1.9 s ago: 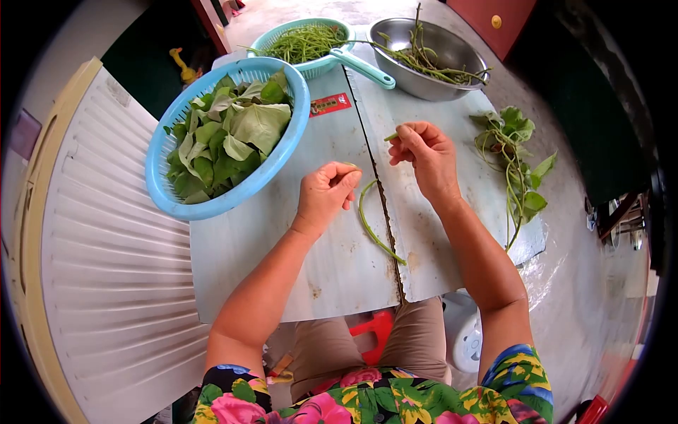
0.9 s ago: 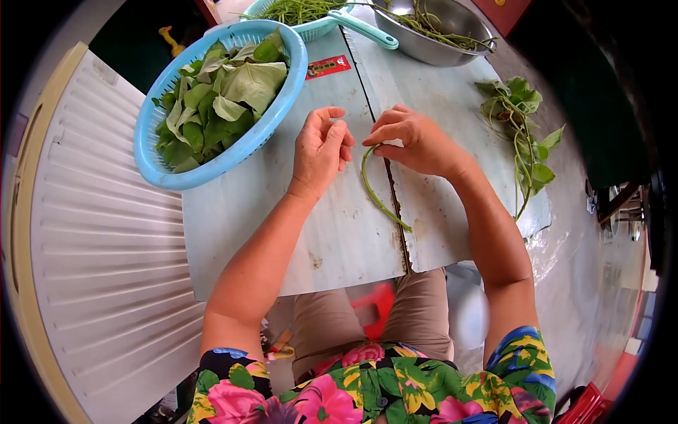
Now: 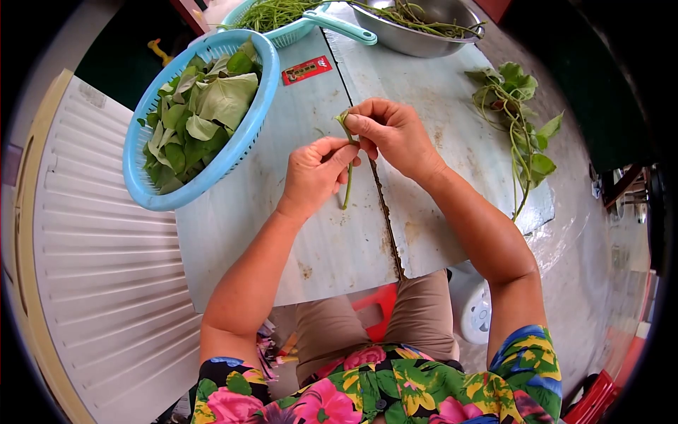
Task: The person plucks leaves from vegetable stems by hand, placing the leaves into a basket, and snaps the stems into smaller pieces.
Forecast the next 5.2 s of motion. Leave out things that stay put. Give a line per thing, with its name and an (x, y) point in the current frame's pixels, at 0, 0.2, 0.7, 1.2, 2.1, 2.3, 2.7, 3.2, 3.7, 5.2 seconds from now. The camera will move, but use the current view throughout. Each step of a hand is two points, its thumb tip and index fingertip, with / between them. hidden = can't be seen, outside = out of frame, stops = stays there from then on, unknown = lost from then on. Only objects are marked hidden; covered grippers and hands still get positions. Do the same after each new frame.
thick curved green stem: (350, 164) (345, 157) (340, 157) (330, 145) (372, 61) outside hidden hidden hidden hidden
leafy vine sprig: (519, 122) (519, 122) (519, 122) (519, 122) (519, 122) (519, 122) (519, 122) (519, 122) (506, 125) (452, 108)
left hand: (355, 148)/(358, 150) (345, 142)/(350, 144) (336, 137)/(345, 140) (321, 128)/(335, 128) (312, 121)/(338, 128) (315, 121)/(341, 130) (318, 124)/(342, 132) (324, 125)/(343, 132) (330, 131)/(344, 131) (328, 133)/(336, 134)
right hand: (351, 120)/(351, 125) (355, 112)/(351, 118) (350, 117)/(348, 123) (370, 111)/(368, 119) (390, 86)/(396, 77) outside (476, 8)/(476, 4) (559, 207)/(550, 203) (482, 171)/(479, 173) (359, 125)/(354, 137)

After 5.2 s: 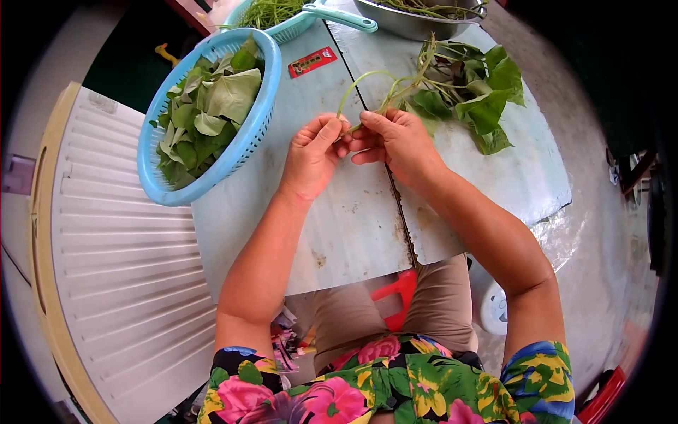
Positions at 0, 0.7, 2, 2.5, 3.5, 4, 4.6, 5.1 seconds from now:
leafy vine sprig: (458, 90) (488, 98) (526, 232) (526, 232) (526, 232) (526, 232) (526, 232) hidden
thin green leaf stalk: (366, 74) (295, 166) (407, 293) (423, 282) hidden hidden hidden hidden
heart-shaped green leaf: (426, 107) (399, 195) (380, 276) (383, 268) (385, 326) (400, 347) (396, 323) (397, 331)
left hand: (333, 121)/(342, 122) (281, 257)/(294, 247) (379, 329)/(385, 327) (373, 335)/(380, 335) (347, 348)/(362, 342) (372, 353)/(376, 342) (392, 334)/(396, 332) (397, 334)/(401, 331)
right hand: (364, 112)/(360, 124) (418, 128)/(415, 127) (412, 321)/(402, 319) (421, 307)/(412, 306) (403, 329)/(402, 325) (435, 353)/(422, 340) (416, 312)/(415, 313) (397, 322)/(394, 318)

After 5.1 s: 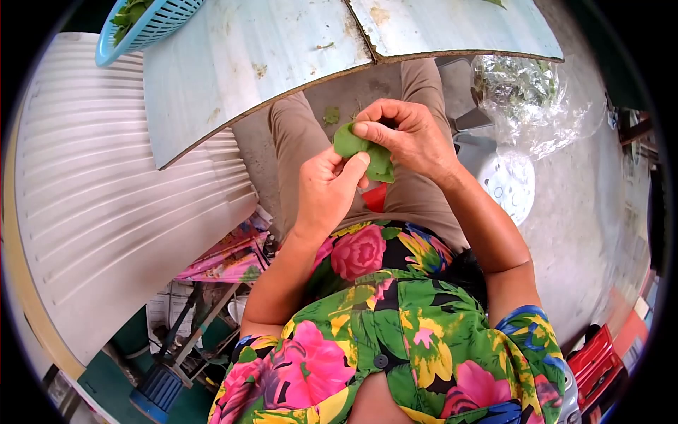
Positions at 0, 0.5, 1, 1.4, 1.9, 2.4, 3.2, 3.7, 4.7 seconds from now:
heart-shaped green leaf: (363, 149) (358, 146) (365, 147) (357, 141) (361, 155) (363, 152) (358, 135) (363, 143) (351, 125)
left hand: (364, 156)/(370, 155) (356, 157)/(365, 153) (360, 158)/(367, 157) (352, 152)/(360, 152) (362, 158)/(368, 161) (361, 154)/(365, 163) (353, 149)/(356, 155) (358, 152)/(362, 159) (347, 145)/(350, 149)
right hand: (359, 130)/(356, 130) (368, 117)/(363, 120) (380, 96)/(381, 118) (371, 109)/(371, 129) (354, 133)/(356, 141) (356, 127)/(358, 136) (362, 121)/(358, 129) (358, 127)/(354, 129) (374, 119)/(377, 135)

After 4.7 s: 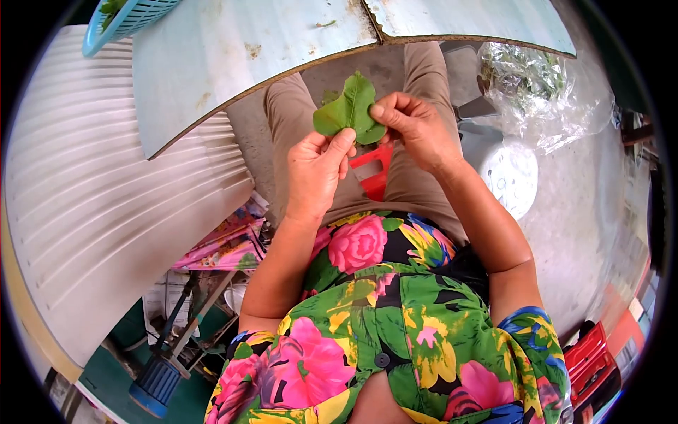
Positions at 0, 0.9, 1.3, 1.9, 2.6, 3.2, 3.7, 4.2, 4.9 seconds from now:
thin green leaf stalk: hidden hidden hidden hidden hidden hidden hidden (274, 138) (343, 129)
heart-shaped green leaf: (352, 110) (374, 141) (372, 134) (370, 134) (364, 122) (373, 115) (363, 113) (379, 148) (407, 130)
left hand: (348, 131)/(351, 136) (371, 148)/(371, 157) (357, 143)/(359, 155) (362, 138)/(367, 147) (349, 135)/(353, 146) (350, 138)/(360, 142) (356, 144)/(357, 141) (352, 147)/(353, 141) (305, 145)/(303, 137)
right hand: (378, 104)/(380, 121) (353, 139)/(361, 133) (403, 66)/(403, 88) (367, 119)/(367, 117) (395, 79)/(392, 92) (395, 99)/(399, 113) (439, 73)/(434, 87) (374, 146)/(369, 134) (407, 121)/(408, 117)

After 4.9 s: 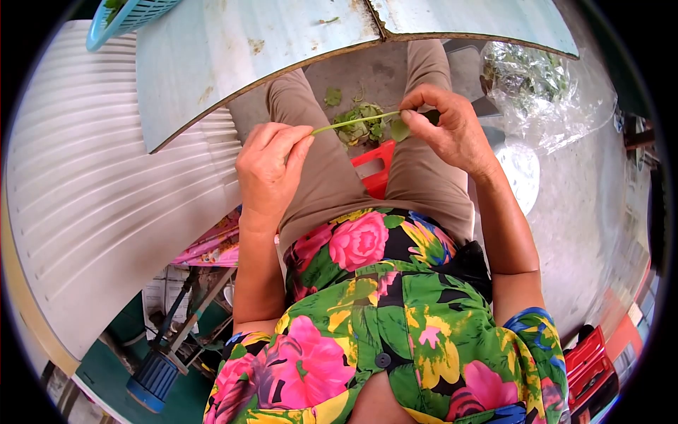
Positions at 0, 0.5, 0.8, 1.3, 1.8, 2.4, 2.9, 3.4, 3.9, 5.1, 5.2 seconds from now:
thin green leaf stalk: (344, 124) (344, 126) (314, 110) (252, 67) (255, 72) (247, 82) (367, 95) (385, 101) (309, 114) (299, 169) (290, 158)
heart-shaped green leaf: (408, 126) (418, 131) (492, 86) (436, 46) hidden hidden hidden hidden hidden hidden hidden
left hand: (306, 139)/(304, 131) (310, 144)/(307, 136) (275, 134)/(280, 131) (239, 104)/(248, 97) (251, 109)/(264, 101) (248, 120)/(258, 115) (356, 128)/(365, 131) (365, 141)/(382, 150) (359, 152)/(364, 149) (356, 160)/(357, 148) (350, 156)/(354, 145)
right hand: (409, 117)/(409, 113) (413, 108)/(410, 116) (502, 58)/(487, 59) (457, 15)/(452, 19) unknown

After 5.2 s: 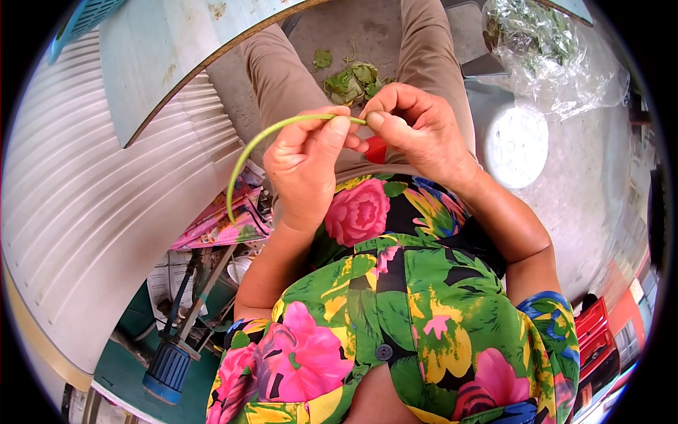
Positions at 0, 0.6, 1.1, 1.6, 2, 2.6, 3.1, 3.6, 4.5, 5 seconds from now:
thin green leaf stalk: (265, 132) (337, 114) (347, 119) (312, 105) (310, 104) (295, 97) (313, 89) (330, 105) (347, 125) (285, 104)
left hand: (338, 122)/(342, 109) (348, 127)/(368, 125) (365, 146)/(381, 149) (350, 121)/(367, 116) (344, 116)/(363, 103) (286, 99)/(307, 91) (339, 113)/(337, 95) (346, 118)/(350, 104) (326, 119)/(331, 108) (229, 104)/(234, 92)
right hand: (371, 118)/(372, 125) (383, 122)/(382, 124) (412, 86)/(408, 87) (432, 57)/(421, 66) (378, 111)/(374, 126) (383, 123)/(384, 121) (382, 116)/(381, 115) (388, 120)/(388, 121) (391, 114)/(389, 118) (457, 71)/(453, 79)

